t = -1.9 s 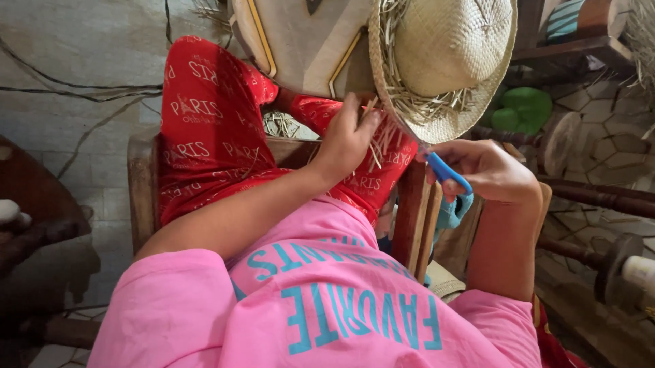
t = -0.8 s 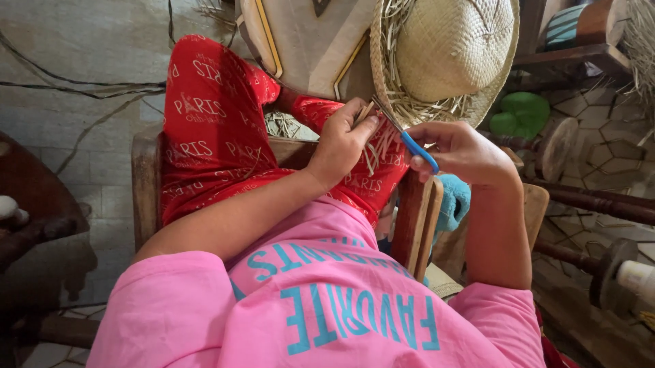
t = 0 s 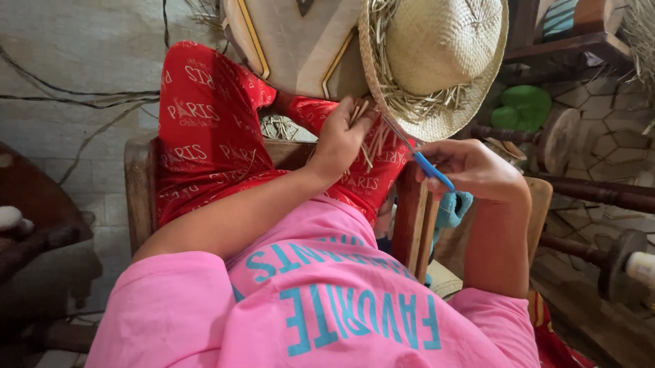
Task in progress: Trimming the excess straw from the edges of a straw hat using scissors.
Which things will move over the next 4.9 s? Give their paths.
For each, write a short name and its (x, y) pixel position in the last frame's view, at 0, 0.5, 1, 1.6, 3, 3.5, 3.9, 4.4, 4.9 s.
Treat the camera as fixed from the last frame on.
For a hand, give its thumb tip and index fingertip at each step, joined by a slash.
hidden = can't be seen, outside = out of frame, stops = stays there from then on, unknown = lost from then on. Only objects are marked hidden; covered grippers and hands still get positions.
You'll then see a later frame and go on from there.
blue-handled scissors: (417, 154) (402, 143) (392, 132) (418, 152) (404, 133) (415, 157) (411, 154) stops
bunch of straw trimmings: (359, 113) (353, 112) (351, 112) (357, 120) (350, 120) (354, 120) (353, 120) (352, 120) (348, 128)
left hand: (372, 117)/(372, 114) (359, 113)/(362, 112) (358, 114)/(357, 118) (363, 123)/(361, 118) (360, 119)/(359, 119) (373, 118)/(376, 116) (371, 125)/(373, 117) (371, 129)/(368, 125) (363, 137)/(366, 134)
right hand: (428, 188)/(412, 160) (410, 175)/(397, 150) (404, 159)/(391, 140) (434, 187)/(416, 159) (415, 165)/(402, 140) (429, 189)/(415, 163) (423, 186)/(411, 160) (425, 193)/(411, 164) (424, 187)/(407, 157)

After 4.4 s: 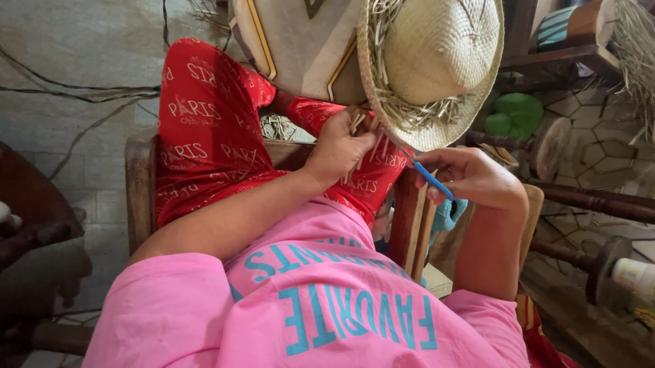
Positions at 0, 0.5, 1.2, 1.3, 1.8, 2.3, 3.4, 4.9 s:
blue-handled scissors: (416, 164) (414, 161) (406, 157) (404, 153) (402, 146) (425, 158) (404, 144) (428, 164)
bunch of straw trimmings: (356, 124) (353, 132) (347, 142) (346, 142) (343, 141) (339, 141) (347, 138) (362, 131)
left hand: (375, 134)/(372, 129) (367, 141)/(370, 138) (373, 146)/(372, 144) (372, 148)/(370, 145) (364, 145)/(365, 143) (353, 123)/(356, 128) (372, 130)/(372, 125) (379, 131)/(379, 131)
right hand: (427, 198)/(414, 169) (426, 192)/(410, 162) (418, 190)/(401, 163) (416, 183)/(400, 159) (417, 175)/(403, 154) (442, 192)/(424, 166) (415, 175)/(401, 152) (440, 199)/(425, 172)

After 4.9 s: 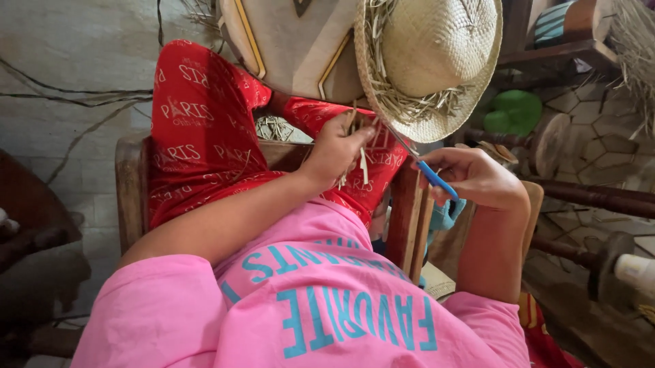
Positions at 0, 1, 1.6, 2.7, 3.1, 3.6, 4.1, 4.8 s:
blue-handled scissors: (421, 163) (395, 145) (396, 139) (397, 161) (388, 148) (384, 143) (388, 146) (488, 206)
bunch of straw trimmings: (354, 131) (344, 130) (346, 133) (339, 130) (336, 130) (336, 131) (325, 122) hidden
left hand: (371, 130)/(371, 130) (367, 127)/(368, 120) (361, 132)/(362, 130) (355, 126)/(355, 126) (354, 128)/(353, 128) (355, 128)/(354, 128) (340, 110)/(346, 114) (459, 3)/outside
right hand: (433, 197)/(418, 171) (407, 175)/(394, 153) (407, 168)/(396, 147) (408, 193)/(396, 165) (396, 178)/(386, 154) (393, 173)/(384, 150) (396, 176)/(385, 151) (502, 228)/(493, 201)

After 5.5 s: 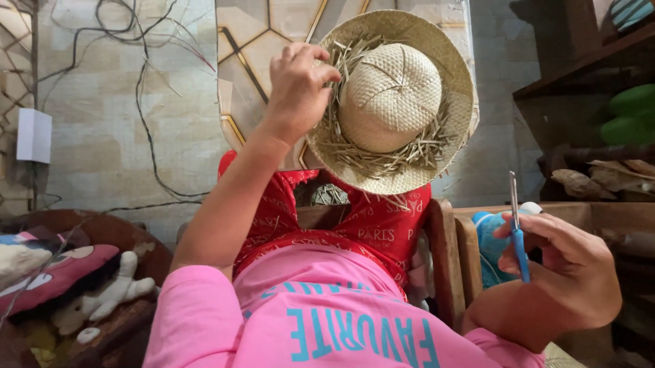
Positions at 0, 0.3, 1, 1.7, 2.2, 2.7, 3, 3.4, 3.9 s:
blue-handled scissors: (517, 231) (504, 227) (499, 214) (506, 214) (501, 210) (498, 207) stops
left hand: (332, 85)/(337, 80) (344, 79)/(345, 80) outside/(396, 365) outside outside outside outside outside outside
right hand: (513, 264)/(516, 221) (504, 258)/(502, 218) (491, 252)/(494, 204) (503, 249)/(506, 208) (494, 245)/(500, 202) (487, 243)/(498, 200) stops

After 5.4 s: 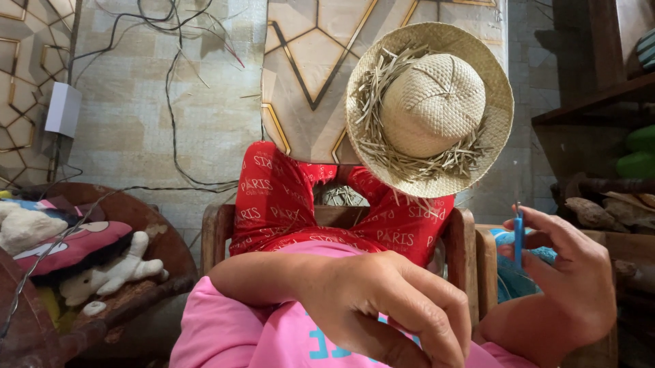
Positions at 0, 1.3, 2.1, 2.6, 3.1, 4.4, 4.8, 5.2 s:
blue-handled scissors: (518, 225) (485, 199) (484, 193) (485, 192) (484, 189) (451, 217) (413, 210) (394, 202)
left hand: outside outside outside outside (319, 84)/(328, 82) (367, 198)/(369, 175) (354, 182)/(354, 166) (386, 183)/(381, 172)
right hand: (519, 253)/(519, 212) (494, 232)/(494, 198) (482, 224)/(488, 192) (484, 222)/(489, 190) (482, 220)/(489, 190) (449, 238)/(447, 201) (428, 237)/(416, 204) (402, 233)/(397, 198)

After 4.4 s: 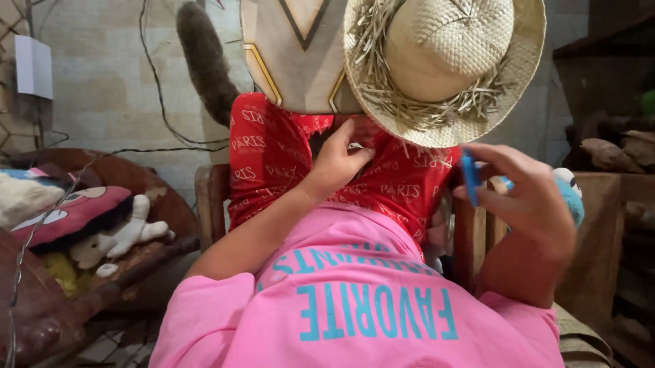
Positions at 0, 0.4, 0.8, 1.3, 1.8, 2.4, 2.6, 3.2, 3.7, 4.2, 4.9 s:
blue-handled scissors: (468, 169) (424, 162) (403, 154) (411, 146) (405, 147) (414, 161) (433, 160) (414, 156) (396, 150) (392, 135) (464, 113)
woven straw hat: (444, 51) (444, 51) (444, 51) (444, 51) (444, 51) (432, 41) (420, 40) (380, 44) (369, 46) (375, 43) (395, 43)
left hand: (371, 150)/(374, 125) (357, 133)/(356, 115) (393, 132)/(388, 120) (374, 116)/(372, 111) (371, 118)/(370, 114) (369, 121)/(372, 114) (370, 110)/(371, 105) (351, 111)/(348, 108) (345, 120)/(344, 116) (345, 126)/(343, 126) (327, 114)/(326, 115)
right hand: (464, 191)/(464, 150) (440, 191)/(427, 155) (411, 187)/(407, 149) (422, 179)/(418, 142) (417, 179)/(412, 141) (416, 197)/(413, 158) (432, 204)/(423, 164) (424, 202)/(412, 162) (405, 190)/(396, 159) (404, 169)/(397, 145) (462, 163)/(455, 119)

